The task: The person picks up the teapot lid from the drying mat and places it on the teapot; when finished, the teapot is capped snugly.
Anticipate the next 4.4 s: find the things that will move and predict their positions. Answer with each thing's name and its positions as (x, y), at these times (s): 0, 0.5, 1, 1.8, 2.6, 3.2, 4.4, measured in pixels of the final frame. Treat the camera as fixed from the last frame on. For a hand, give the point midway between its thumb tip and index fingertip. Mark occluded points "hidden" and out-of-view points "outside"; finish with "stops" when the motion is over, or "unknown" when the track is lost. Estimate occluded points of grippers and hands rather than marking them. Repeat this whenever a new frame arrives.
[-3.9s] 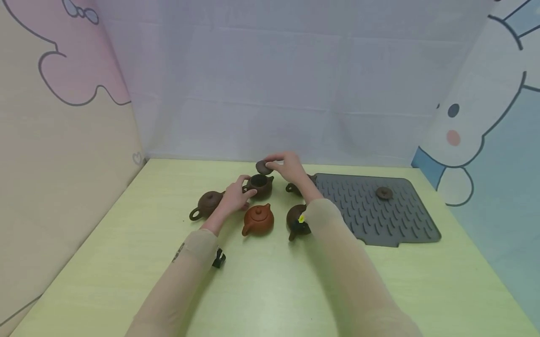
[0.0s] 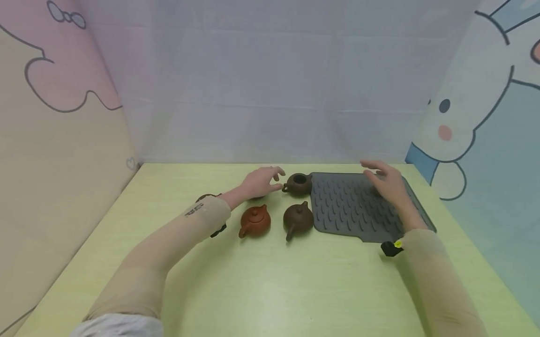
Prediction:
dark brown teapot lid: (379, 190) (379, 190) (379, 190) (377, 189) (341, 171) (321, 166) (302, 173)
right hand: (360, 165) (372, 171) (382, 179) (376, 185) (340, 169) (321, 162) (300, 171)

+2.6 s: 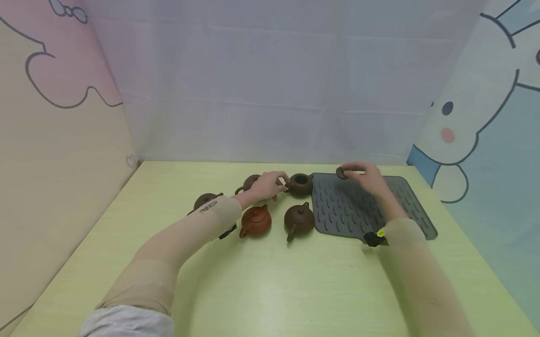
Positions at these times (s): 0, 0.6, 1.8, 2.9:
dark brown teapot lid: (343, 172) (323, 167) (304, 174) (299, 179)
right hand: (341, 170) (322, 163) (302, 171) (299, 176)

